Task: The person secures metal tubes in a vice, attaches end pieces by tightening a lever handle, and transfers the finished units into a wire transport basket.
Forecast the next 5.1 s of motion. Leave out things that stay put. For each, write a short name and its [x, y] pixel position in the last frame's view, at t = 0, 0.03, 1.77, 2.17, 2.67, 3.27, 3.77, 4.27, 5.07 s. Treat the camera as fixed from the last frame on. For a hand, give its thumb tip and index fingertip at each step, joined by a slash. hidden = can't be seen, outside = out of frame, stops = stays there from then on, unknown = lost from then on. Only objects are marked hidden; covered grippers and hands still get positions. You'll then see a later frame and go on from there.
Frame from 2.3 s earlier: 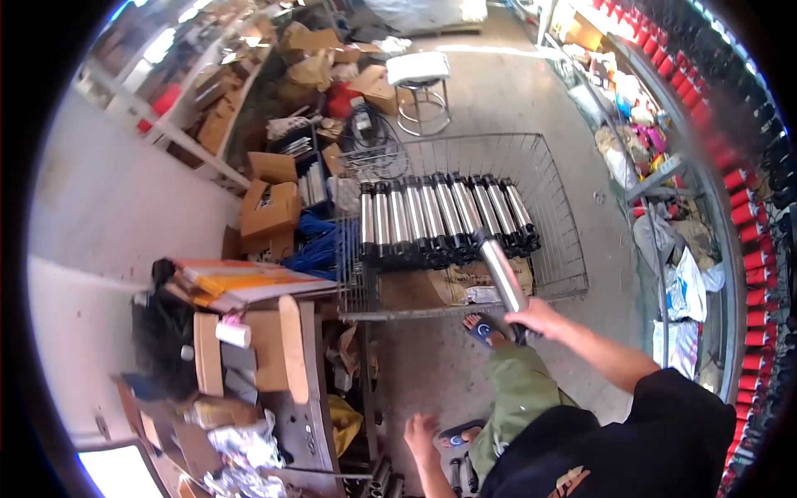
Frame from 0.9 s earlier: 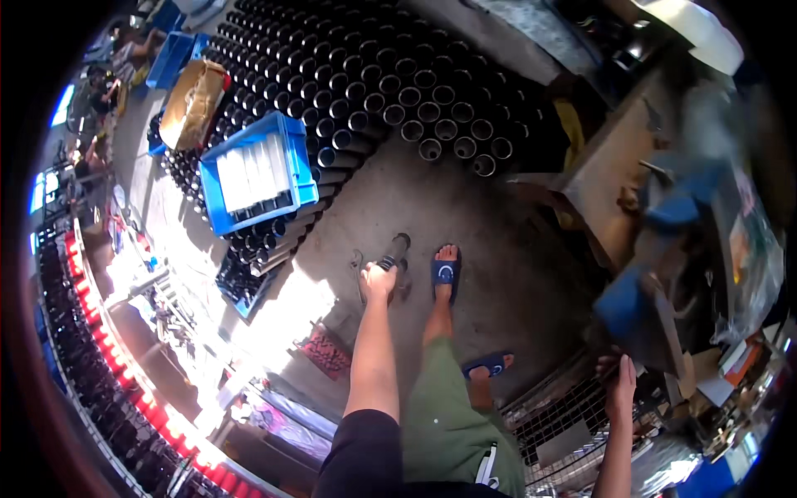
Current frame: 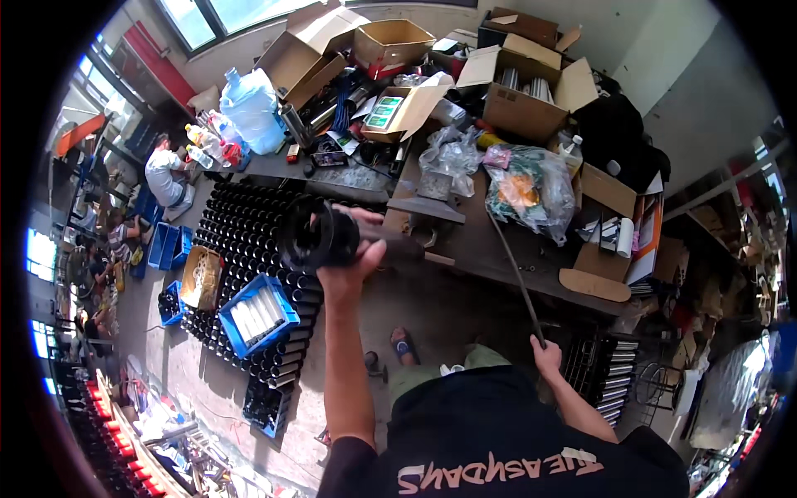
steel tube with black end caps: [355, 242] [360, 229] [426, 218] [400, 213] [397, 211] [403, 219] [377, 218] [304, 246] [446, 189]
long metal lever bar: [517, 274] [519, 276] [555, 143] [379, 261] [464, 116] [525, 135] [420, 173] [302, 219] [491, 106]
left hand: [382, 246]/[354, 220] [389, 225]/[363, 204] [485, 187]/[459, 170] [468, 172]/[434, 166] [451, 188]/[425, 169] [475, 197]/[455, 172] [442, 183]/[397, 174] [573, 148]/[589, 143] [427, 219]/[426, 249]
right hand: [533, 337]/[538, 351] [534, 339]/[539, 354] [483, 72]/[486, 71] [443, 330]/[417, 320] [562, 169]/[561, 160] [528, 118]/[533, 111] [520, 315]/[510, 323] [293, 237]/[291, 237] [428, 48]/[436, 41]

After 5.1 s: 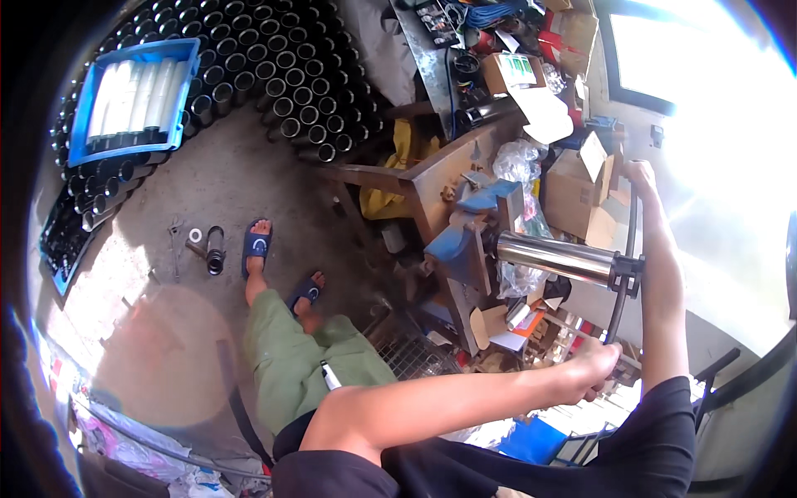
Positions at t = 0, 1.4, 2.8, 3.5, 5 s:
steel tube with black end caps: [563, 259] [580, 278] [551, 230] [640, 367] [607, 332]
long metal lever bar: [626, 255] [584, 247] [634, 337] [556, 354] [559, 346]
left hand: [614, 352]/[602, 371] [627, 163]/[612, 153] [571, 216]/[554, 220] [643, 375]/[616, 380] [622, 326]/[599, 333]
right hand: [637, 146]/[639, 147] [606, 303]/[592, 300] [581, 337]/[566, 336] [432, 317]/[410, 330] [404, 312]/[395, 313]

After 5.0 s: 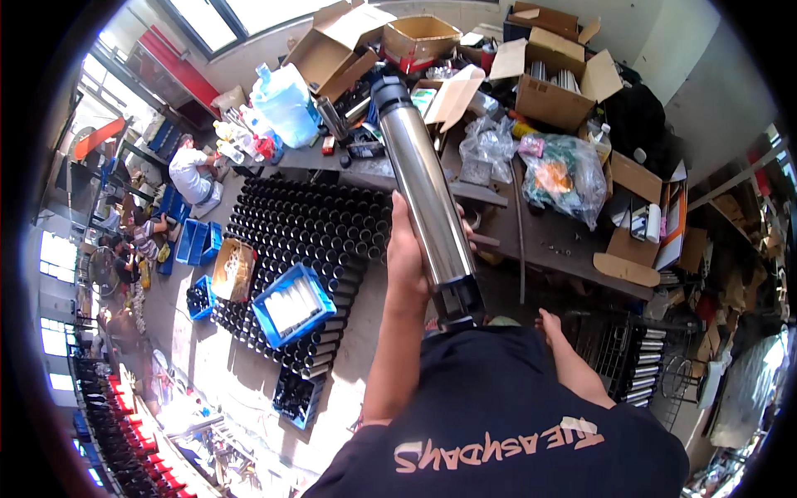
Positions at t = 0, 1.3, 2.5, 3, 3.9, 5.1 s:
steel tube with black end caps: [426, 199] [431, 190] [447, 221] [459, 231] [461, 175] [447, 173]
long metal lever bar: [519, 230] [519, 230] [519, 230] [532, 223] [559, 169] [552, 173]
left hand: [390, 197]/[447, 200] [402, 201]/[464, 204] [424, 198]/[473, 207] [437, 210]/[478, 219] [445, 161]/[463, 162] [442, 166]/[461, 186]
right hand: [538, 309]/[537, 315] [526, 322]/[532, 324] [525, 313]/[530, 305] [522, 280]/[522, 289] [604, 249]/[607, 253] [624, 205]/[623, 218]

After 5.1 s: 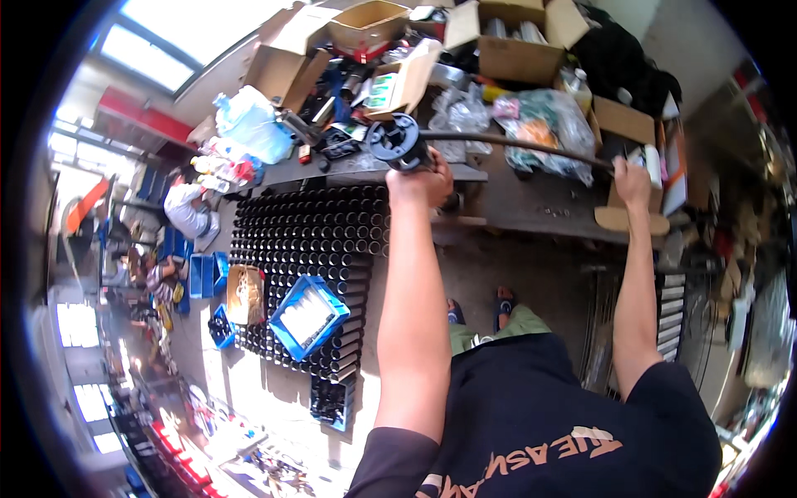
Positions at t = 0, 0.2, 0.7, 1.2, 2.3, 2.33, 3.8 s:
steel tube with black end caps: [415, 159] [413, 168] [414, 174] [416, 166] [421, 166] [426, 157] [404, 209]
long metal lever bar: [517, 142] [523, 135] [533, 123] [522, 130] [519, 192] [520, 191] [507, 202]
left hand: [407, 153]/[432, 169] [406, 155]/[424, 153] [402, 161]/[435, 169] [411, 165]/[425, 162] [402, 170]/[463, 156] [399, 168]/[461, 152] [344, 214]/[401, 183]
right hand: [616, 155]/[618, 169] [610, 142]/[611, 155] [606, 121]/[610, 138] [612, 121]/[616, 137] [555, 240]/[557, 266] [549, 243]/[551, 270] [537, 280]/[539, 284]

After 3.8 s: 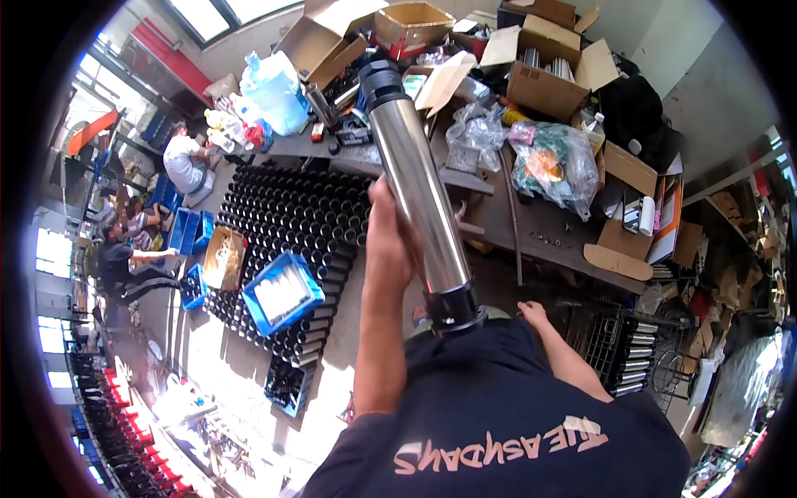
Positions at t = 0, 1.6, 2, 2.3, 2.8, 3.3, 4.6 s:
steel tube with black end caps: [420, 197] [381, 197] [370, 207] [363, 199] [373, 203] [363, 199] [631, 396]
long metal lever bar: [513, 218] [513, 218] [513, 218] [513, 218] [513, 218] [499, 207] [542, 247]
left hand: [364, 187]/[420, 173] [347, 195]/[407, 194] [343, 198]/[390, 165] [315, 208]/[366, 175] [336, 193]/[393, 188] [371, 240]/[398, 203] [653, 412]/[655, 407]
right hand: [515, 301]/[516, 306] [514, 312]/[520, 312] [509, 308]/[516, 308] [512, 308]/[518, 308] [516, 311]/[522, 313] [499, 275]/[498, 277] [615, 411]/[608, 404]

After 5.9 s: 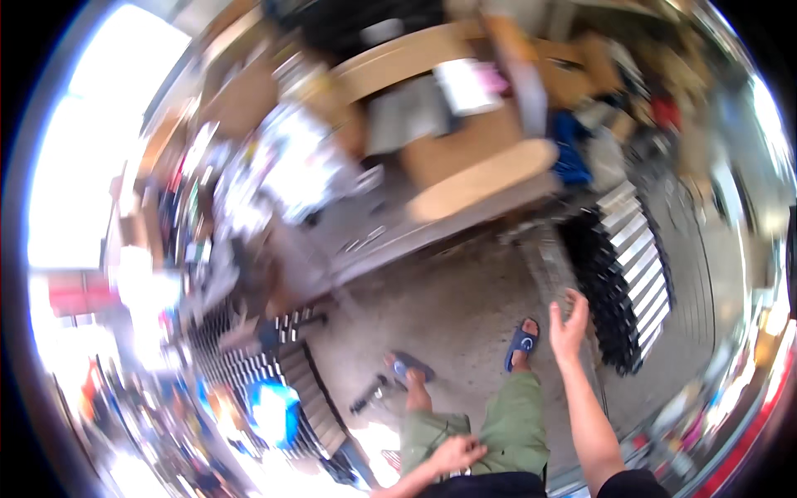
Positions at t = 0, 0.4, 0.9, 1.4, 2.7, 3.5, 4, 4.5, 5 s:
steel tube with black end caps: [370, 395] [332, 404] [309, 412] [162, 434] [159, 337] [195, 296] [156, 395] [191, 249] [189, 315]
long metal lever bar: [331, 281] [324, 280] [315, 277] [307, 275] [236, 332] [221, 134] [140, 404] [148, 231] [163, 281]
left hand: [486, 450]/[474, 451] [371, 400]/[365, 410] [355, 415]/[364, 418] [187, 418]/[168, 407] [178, 330]/[168, 309] [164, 303]/[156, 293] [158, 317]/[153, 332] [156, 375]/[167, 381] [153, 376]/[146, 371]
right hand: [556, 305]/[569, 292] [402, 281]/[413, 262] [397, 274]/[409, 282] [402, 302]/[429, 310] [390, 373]/[413, 377] [161, 154]/[168, 146] [198, 454]/[197, 458] [133, 155]/[136, 148] [164, 183]/[175, 169]

